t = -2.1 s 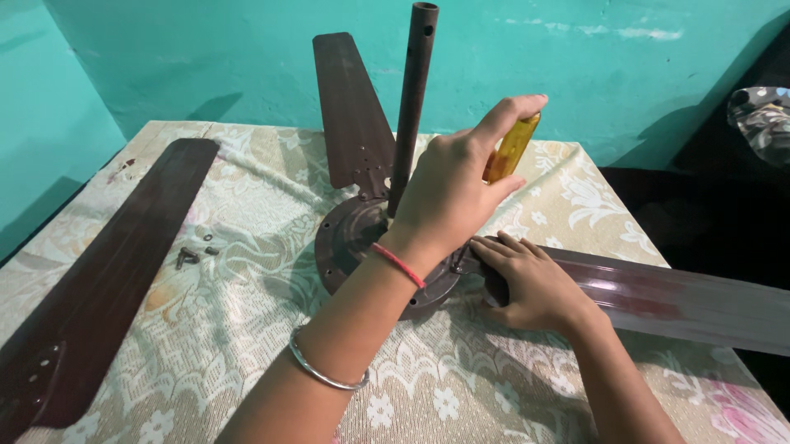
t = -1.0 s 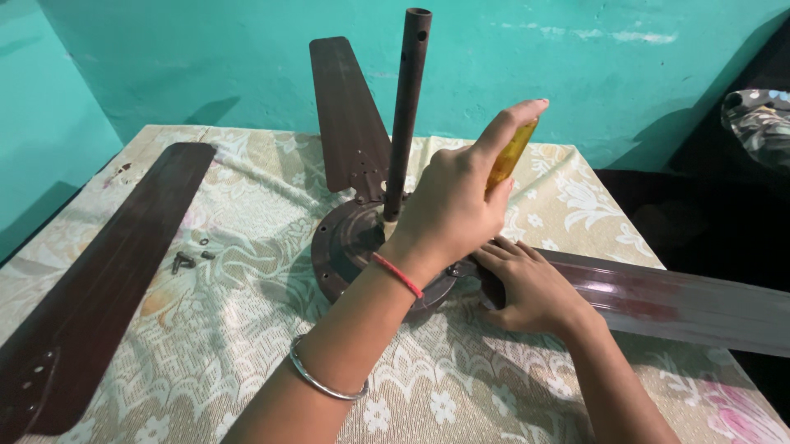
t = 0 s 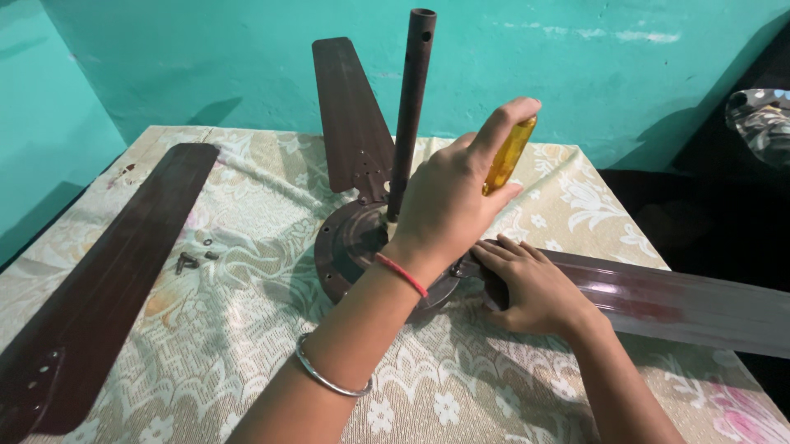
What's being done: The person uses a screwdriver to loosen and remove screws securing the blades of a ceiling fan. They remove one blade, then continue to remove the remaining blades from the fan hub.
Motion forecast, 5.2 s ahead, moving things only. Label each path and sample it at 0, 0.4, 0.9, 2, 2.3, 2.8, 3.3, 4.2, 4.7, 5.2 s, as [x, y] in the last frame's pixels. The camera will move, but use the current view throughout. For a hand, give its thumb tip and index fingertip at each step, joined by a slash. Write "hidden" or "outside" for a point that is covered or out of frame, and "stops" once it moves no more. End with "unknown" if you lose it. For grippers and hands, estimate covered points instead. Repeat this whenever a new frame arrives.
yellow-handled screwdriver: [502, 169] [508, 165] [508, 168] [505, 170] [511, 167] [513, 169] [519, 170] [510, 164] stops
left hand: [526, 181]/[531, 104] [528, 174]/[539, 94] [515, 178]/[538, 102] [525, 184]/[532, 103] [515, 176]/[537, 99] [533, 180]/[544, 105] [534, 180]/[550, 109] [514, 178]/[532, 101] [533, 178]/[535, 106] [532, 172]/[543, 93]

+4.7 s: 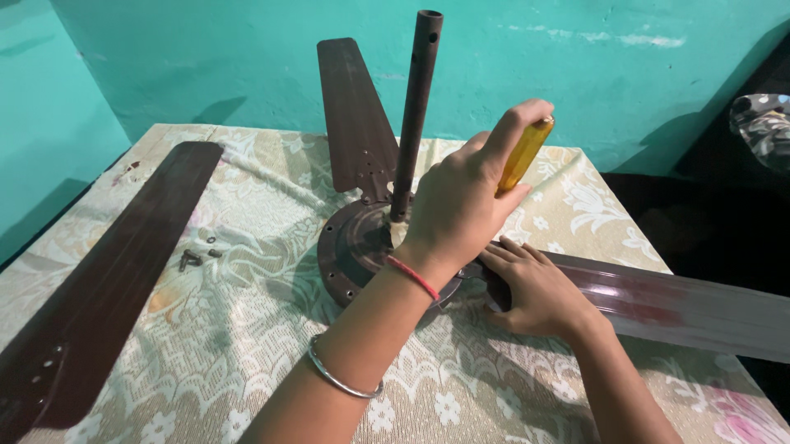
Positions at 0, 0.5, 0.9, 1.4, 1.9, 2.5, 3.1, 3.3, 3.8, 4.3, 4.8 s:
yellow-handled screwdriver: [515, 170] [514, 166] [512, 165] [514, 175] [468, 206] [333, 240] [187, 252] [178, 253] [168, 239] [177, 217] [416, 199]
small dark screw: hidden hidden hidden hidden hidden hidden [272, 256] [238, 246] [236, 237] [226, 237] [215, 237]
left hand: [537, 180]/[541, 108] [536, 174]/[549, 96] [520, 176]/[543, 102] [534, 189]/[547, 116] [504, 213]/[496, 132] [351, 236]/[340, 169] [191, 224]/[159, 209] [175, 229]/[144, 215] [170, 218]/[119, 197] [194, 199]/[142, 154] [443, 217]/[405, 146]
right hand: [491, 320]/[476, 244] [497, 321]/[475, 244] [493, 318]/[478, 250] [482, 322]/[477, 246] [470, 314]/[462, 263] [512, 350]/[486, 329] [274, 267]/[269, 255] [231, 249]/[218, 241] [232, 242]/[220, 228] [361, 285]/[359, 274] [456, 311]/[470, 243]

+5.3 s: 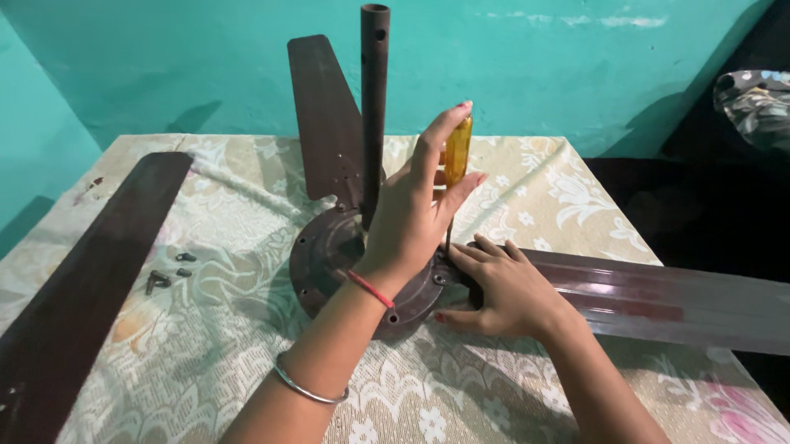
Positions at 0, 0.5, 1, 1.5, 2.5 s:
yellow-handled screwdriver: [456, 170] [439, 160] [438, 158] [452, 152] [468, 156]
left hand: [486, 176]/[461, 107] [473, 160]/[438, 94] [471, 151]/[437, 90] [477, 148]/[456, 90] [496, 168]/[492, 91]
right hand: [438, 325]/[450, 242] [441, 322]/[452, 238] [441, 322]/[452, 237] [444, 322]/[452, 239] [499, 328]/[462, 243]

